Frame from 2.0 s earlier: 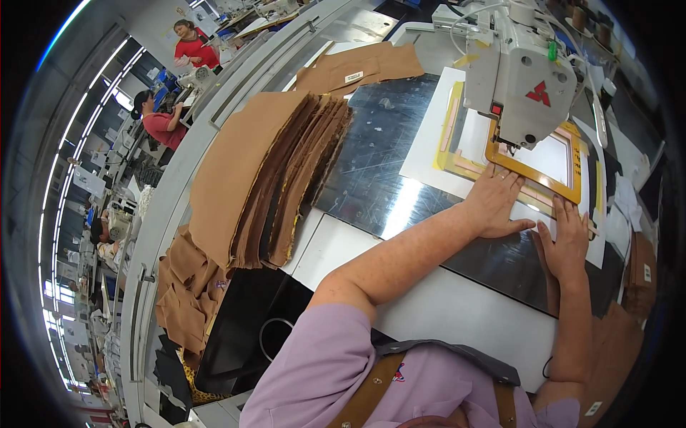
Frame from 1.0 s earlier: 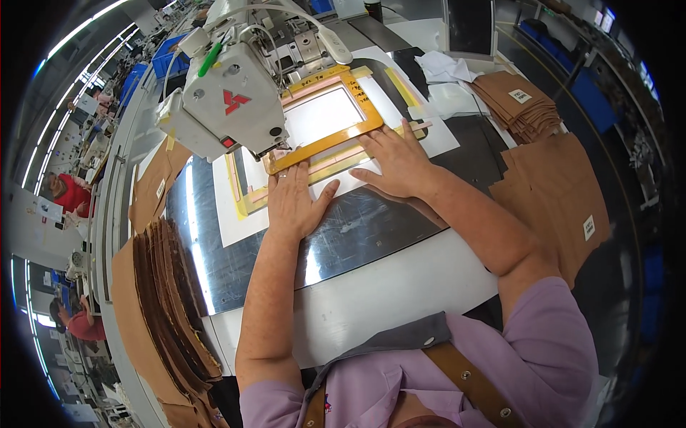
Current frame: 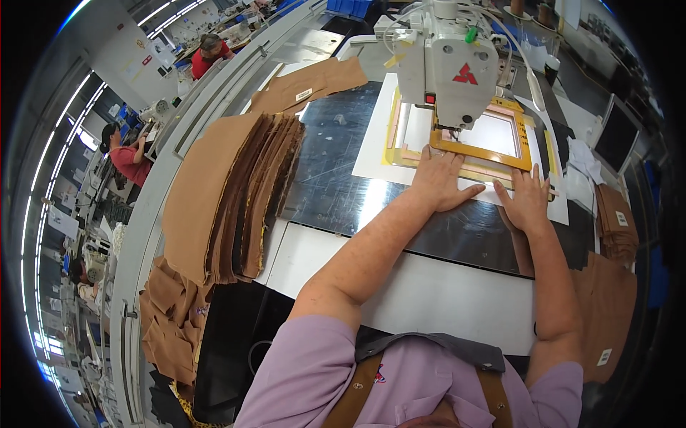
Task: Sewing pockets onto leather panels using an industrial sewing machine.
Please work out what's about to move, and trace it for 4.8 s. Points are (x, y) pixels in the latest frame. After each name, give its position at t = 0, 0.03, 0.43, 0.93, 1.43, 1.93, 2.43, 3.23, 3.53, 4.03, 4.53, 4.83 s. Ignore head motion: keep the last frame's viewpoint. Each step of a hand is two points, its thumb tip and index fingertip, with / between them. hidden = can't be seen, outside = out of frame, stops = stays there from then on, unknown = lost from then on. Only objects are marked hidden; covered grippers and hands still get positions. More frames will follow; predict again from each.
large brown leather panel: (198, 190) (198, 190) (198, 190) (198, 190) (198, 190) (197, 188) (201, 181) (460, 244) (461, 254) (462, 250) (468, 229) (468, 230)
left hand: (482, 187)/(457, 149) (482, 187)/(457, 149) (483, 185)/(457, 150) (481, 184)/(457, 149) (468, 172)/(439, 141) (239, 145)/(228, 149) (218, 158)/(214, 162) (455, 315)/(478, 292) (410, 187)/(397, 159) (403, 174)/(391, 174) (409, 150)/(400, 150) (407, 162)/(401, 161)
right hand: (496, 182)/(516, 169) (497, 182)/(517, 169) (498, 181)/(520, 169) (498, 176)/(520, 172) (508, 176)/(536, 167) (517, 223)/(532, 199) (517, 242)/(527, 213) (556, 204)/(528, 199) (532, 199)/(530, 197) (520, 195)/(528, 199) (528, 173)/(535, 180) (528, 171)/(534, 178)

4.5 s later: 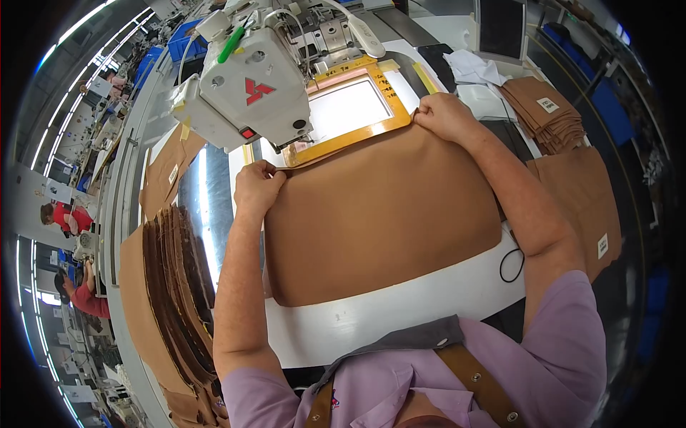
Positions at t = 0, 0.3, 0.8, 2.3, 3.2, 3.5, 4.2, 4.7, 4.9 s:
large brown leather panel: (381, 214) (380, 215) (378, 217) (339, 140) (345, 124) (347, 121) (347, 121) (336, 124) (336, 123)
left hand: (281, 174)/(275, 177) (285, 188)/(279, 189) (285, 192)/(289, 187) (299, 189)/(270, 167) (298, 205)/(272, 172) (295, 194)/(269, 167) (296, 200)/(269, 168) (299, 205)/(268, 179) (299, 205)/(269, 179)
right hand: (416, 119)/(427, 121) (414, 117)/(425, 120) (413, 117)/(428, 124) (424, 120)/(431, 93) (436, 144)/(433, 113) (436, 152)/(434, 122) (437, 152)/(436, 119) (446, 149)/(441, 122) (446, 146)/(442, 119)

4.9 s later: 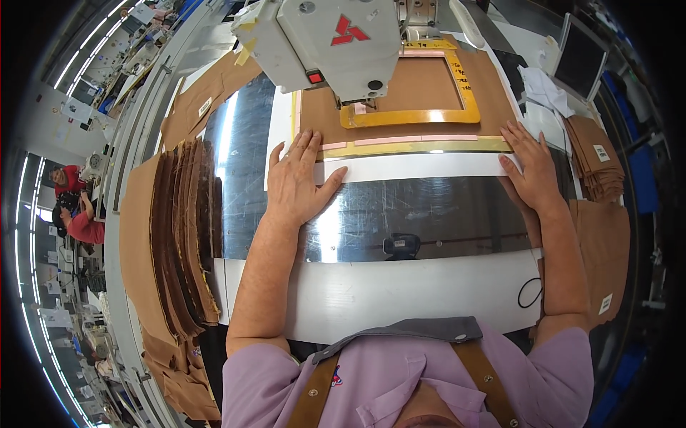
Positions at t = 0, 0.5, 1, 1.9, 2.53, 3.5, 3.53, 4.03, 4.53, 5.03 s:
large brown leather panel: (402, 96) (407, 95) (413, 93) (413, 96) (419, 97) stops
small brown pocket piece with white label: (593, 146) (593, 146) (593, 146) (593, 146) (593, 146) (609, 125) (591, 119) (433, 191) (427, 191) (435, 196)
left hand: (340, 169)/(313, 135) (323, 160)/(299, 133) (322, 158)/(308, 130) (317, 159)/(309, 143) (303, 151)/(301, 146) (367, 157)/(364, 142) (383, 160)/(380, 143) (406, 180)/(405, 159) (397, 163)/(405, 162) (386, 155)/(392, 160)
right hand: (502, 156)/(504, 129) (492, 160)/(499, 130) (490, 156)/(498, 130) (495, 155)/(502, 137) (503, 140)/(510, 131) (585, 144)/(582, 137) (563, 149)/(561, 139) (452, 163)/(454, 121) (452, 155)/(446, 128) (462, 160)/(466, 159)

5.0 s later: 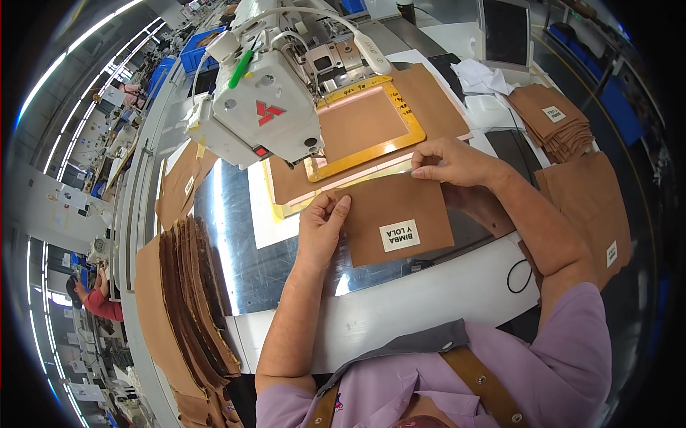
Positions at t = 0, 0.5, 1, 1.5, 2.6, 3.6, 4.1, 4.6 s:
small brown pocket piece with white label: (397, 218) (381, 162) (359, 135) (364, 136) (355, 131) (353, 131) (355, 132) (359, 126)
left hand: (345, 195)/(353, 197) (323, 169)/(327, 170) (308, 127)/(305, 122) (316, 121)/(313, 125) (304, 122)/(297, 125) (300, 142)/(309, 120) (300, 155)/(297, 145) (340, 186)/(326, 163)
right hand: (414, 177)/(419, 174) (397, 120)/(399, 120) (369, 99)/(372, 97) (376, 98)/(379, 96) (380, 89)/(382, 87) (333, 139)/(339, 120) (319, 145)/(316, 122) (325, 144)/(318, 121)

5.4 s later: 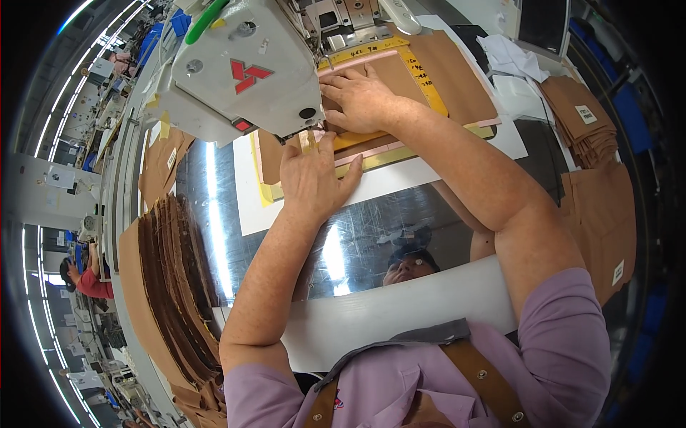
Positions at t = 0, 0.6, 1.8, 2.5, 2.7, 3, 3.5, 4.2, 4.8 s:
large brown leather panel: (370, 105) (369, 104) (368, 114) (378, 138) (381, 144) (381, 156) (379, 161) stops
small brown pocket piece with white label: (367, 95) (369, 96) (373, 104) (377, 131) (380, 137) (385, 151) (384, 155) (383, 156) (376, 156)
left hand: (356, 158)/(329, 135) (367, 155)/(333, 135) (374, 170)/(340, 142) (372, 212)/(338, 176) (373, 225)/(341, 186) (377, 241)/(348, 199) (363, 218)/(350, 194) (370, 182)/(351, 141) (363, 183)/(342, 145)

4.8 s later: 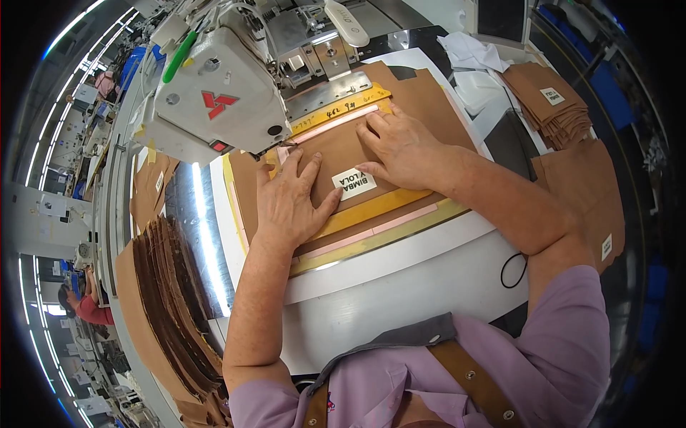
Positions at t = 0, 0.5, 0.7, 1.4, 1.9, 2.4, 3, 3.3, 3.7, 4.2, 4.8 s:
large brown leather panel: (345, 166) (328, 171) (322, 173) (293, 191) (280, 197) (281, 196) (279, 196) (278, 197) (277, 195) (275, 179) (269, 159)
small brown pocket piece with white label: (346, 164) (328, 171) (320, 173) (290, 190) (274, 198) (273, 197) (271, 199) (271, 199) (271, 197) (266, 187) (260, 168)
left hand: (336, 190)/(314, 156) (318, 194)/(294, 159) (315, 194)/(288, 158) (307, 190)/(269, 158) (292, 192)/(267, 165) (311, 187)/(299, 153) (309, 188)/(301, 154) (311, 188)/(302, 155) (311, 188)/(303, 156) (307, 207)/(307, 184) (310, 194)/(304, 166)
right hand: (361, 166)/(364, 128) (337, 168)/(340, 132) (332, 169)/(336, 136) (324, 171)/(326, 145) (313, 182)/(306, 153) (320, 181)/(311, 151) (324, 208)/(324, 201) (332, 222)/(333, 216) (329, 219)/(336, 212) (331, 200)/(322, 194) (338, 155)/(329, 149)

